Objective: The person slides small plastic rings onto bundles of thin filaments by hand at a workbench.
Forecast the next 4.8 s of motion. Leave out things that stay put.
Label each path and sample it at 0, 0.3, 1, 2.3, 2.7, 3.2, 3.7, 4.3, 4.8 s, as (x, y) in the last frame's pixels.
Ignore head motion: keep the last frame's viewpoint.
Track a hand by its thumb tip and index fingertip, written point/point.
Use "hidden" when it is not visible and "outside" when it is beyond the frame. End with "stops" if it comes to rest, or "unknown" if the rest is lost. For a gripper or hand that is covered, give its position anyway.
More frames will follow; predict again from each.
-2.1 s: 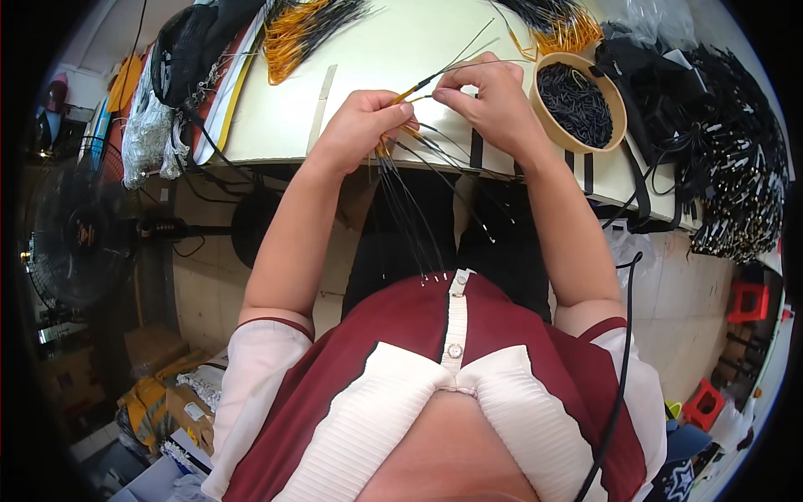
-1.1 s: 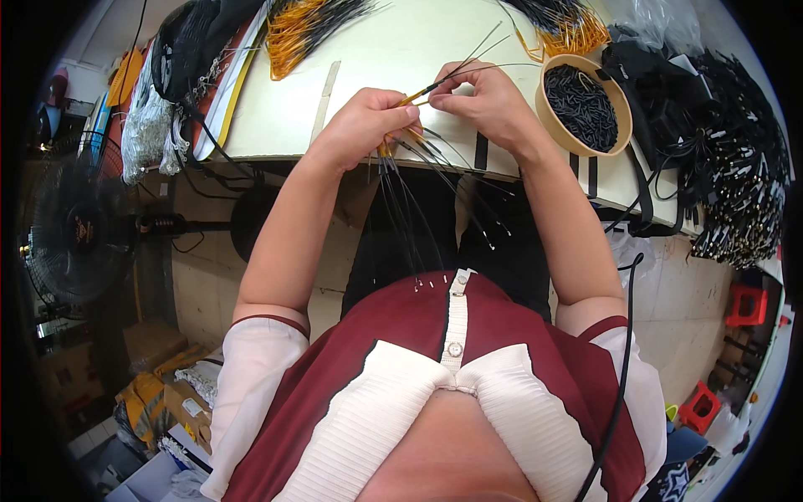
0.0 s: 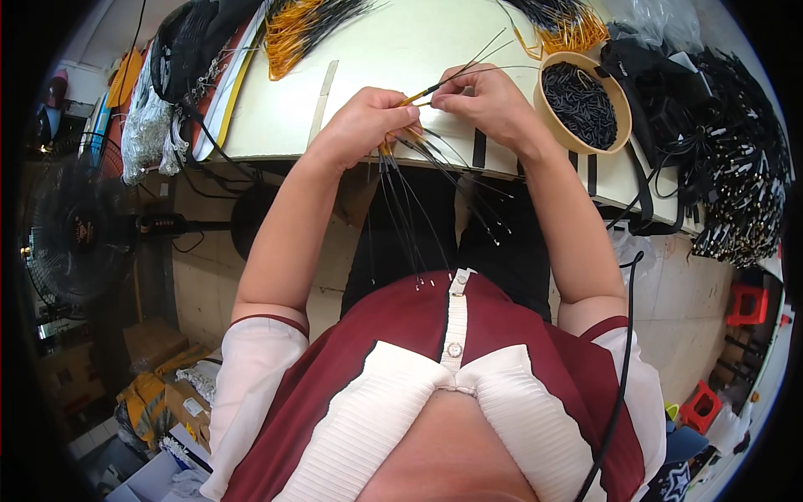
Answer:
left hand: (419, 111)/(421, 125) (419, 112)/(421, 126) (420, 112)/(422, 125) (411, 96)/(417, 113) (415, 98)/(417, 112) (417, 105)/(419, 119) stops
right hand: (437, 103)/(438, 101) (435, 104)/(434, 98) (432, 105)/(434, 98) (437, 121)/(440, 122) (455, 82)/(453, 73) (437, 89)/(440, 92) (437, 98)/(443, 104) (429, 100)/(433, 104) (429, 104)/(433, 107)

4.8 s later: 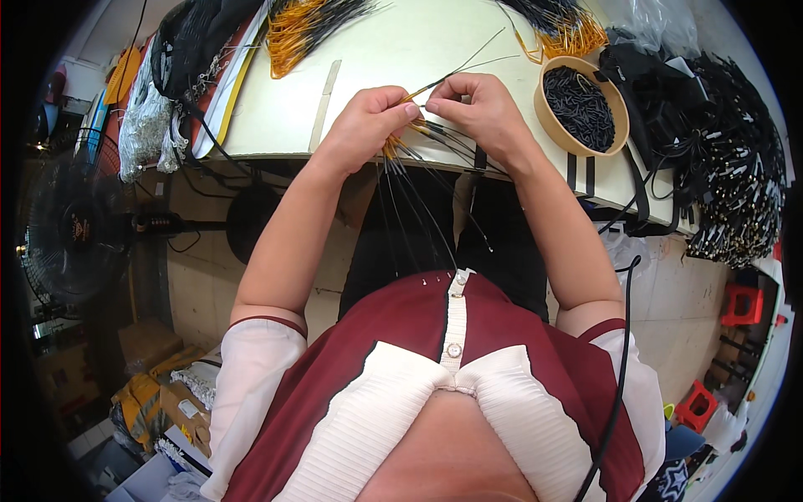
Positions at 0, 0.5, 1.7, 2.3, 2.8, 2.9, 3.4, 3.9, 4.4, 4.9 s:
left hand: (416, 107)/(410, 123) (414, 101)/(413, 114) (415, 95)/(415, 104) (419, 102)/(420, 106) (420, 102)/(421, 106) (420, 102)/(421, 106) (417, 97)/(418, 104) (416, 97)/(416, 104) (419, 102)/(417, 109) (418, 105)/(416, 112)
right hand: (431, 105)/(435, 109) (428, 104)/(431, 107) (453, 97)/(454, 95) (447, 92)/(451, 96) (446, 96)/(450, 99) (448, 98)/(451, 102) (440, 94)/(445, 96) (441, 93)/(444, 96) (439, 103)/(442, 103) (441, 103)/(443, 107)

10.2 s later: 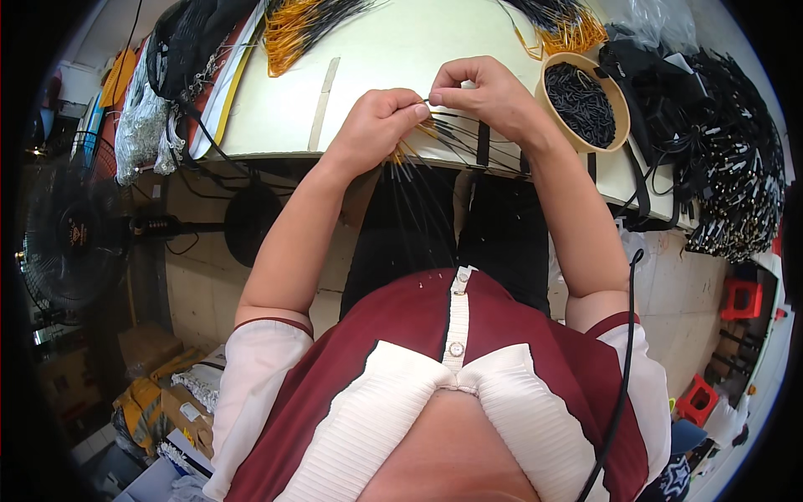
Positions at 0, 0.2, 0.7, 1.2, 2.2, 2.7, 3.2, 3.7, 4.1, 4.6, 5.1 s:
orange and black filament bundle with black sleeves: (408, 134) (407, 135) (408, 136) (408, 135) (408, 84) (407, 87) (407, 88) (409, 88) (333, 19) (303, 4) hidden
left hand: (424, 108)/(421, 123) (424, 109)/(420, 123) (427, 113)/(423, 122) (428, 112)/(426, 120) (393, 70)/(394, 60) (405, 89)/(409, 86) (405, 86)/(408, 84) (406, 83)/(407, 84) (336, 21)/(337, 21) outside/(280, 5) (462, 16)/(454, 12)
right hand: (434, 98)/(441, 104) (432, 100)/(440, 104) (433, 103)/(440, 104) (434, 103)/(440, 100) (424, 81)/(427, 74) (433, 73)/(434, 68) (429, 79)/(427, 69) (436, 66)/(436, 66) (419, 92)/(427, 71) (407, 105)/(413, 87) (461, 136)/(466, 119)

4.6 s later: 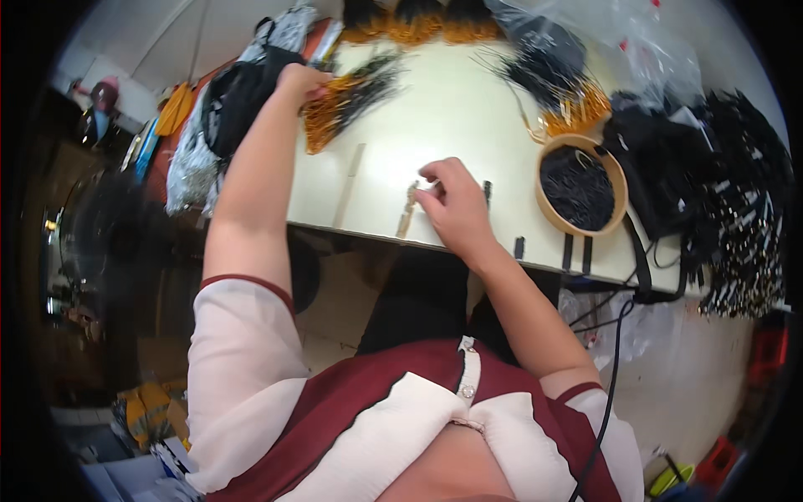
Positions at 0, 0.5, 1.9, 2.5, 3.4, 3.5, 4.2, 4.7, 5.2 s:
small orange and black filament bundle: hidden hidden hidden hidden (532, 116) (532, 116) (532, 116) (490, 109) (486, 110)
left hand: (327, 77)/(316, 82) (469, 103)/(464, 98) (533, 133)/(530, 120) (510, 129)/(505, 120) (489, 129)/(490, 116) (490, 127)/(489, 115) (465, 107)/(459, 103) stops
right hand: (416, 193)/(422, 176) (458, 224)/(461, 209) (585, 235)/(589, 226) (578, 235)/(589, 217) (498, 235)/(502, 222) (498, 234)/(502, 222) (491, 213)/(498, 193) (483, 135)/(493, 121) (490, 117)/(501, 120)

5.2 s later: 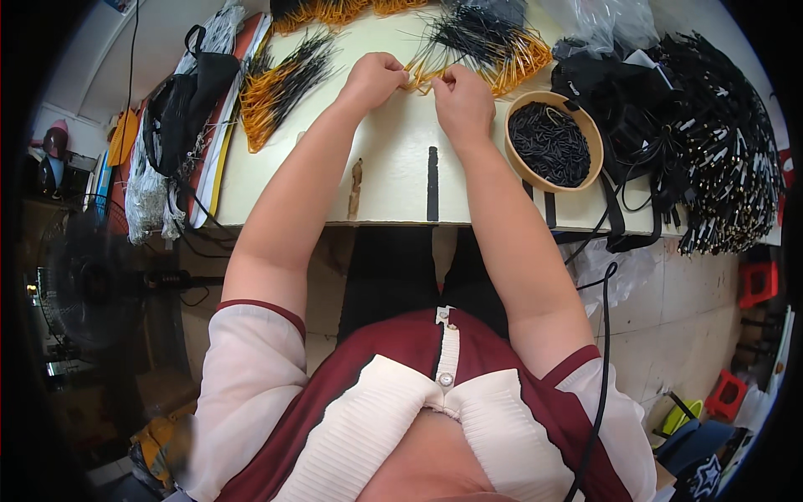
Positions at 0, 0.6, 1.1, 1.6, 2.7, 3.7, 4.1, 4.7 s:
small orange and black filament bundle: (423, 74) (423, 69) (425, 69) (429, 74) (380, 98) (344, 120) (351, 143) (429, 186)
left hand: (405, 76)/(402, 77) (393, 78)/(383, 75) (393, 75)/(381, 73) (417, 73)/(410, 78) (358, 99)/(361, 101) (346, 110)/(359, 102) (349, 128)/(357, 117) (371, 140)/(400, 137)
right hand: (434, 82)/(446, 83) (442, 78)/(449, 81) (432, 89)/(430, 67) (429, 86)/(431, 75) (440, 80)/(441, 80) (427, 104)/(436, 72) (405, 144)/(421, 119) (448, 128)/(441, 137)

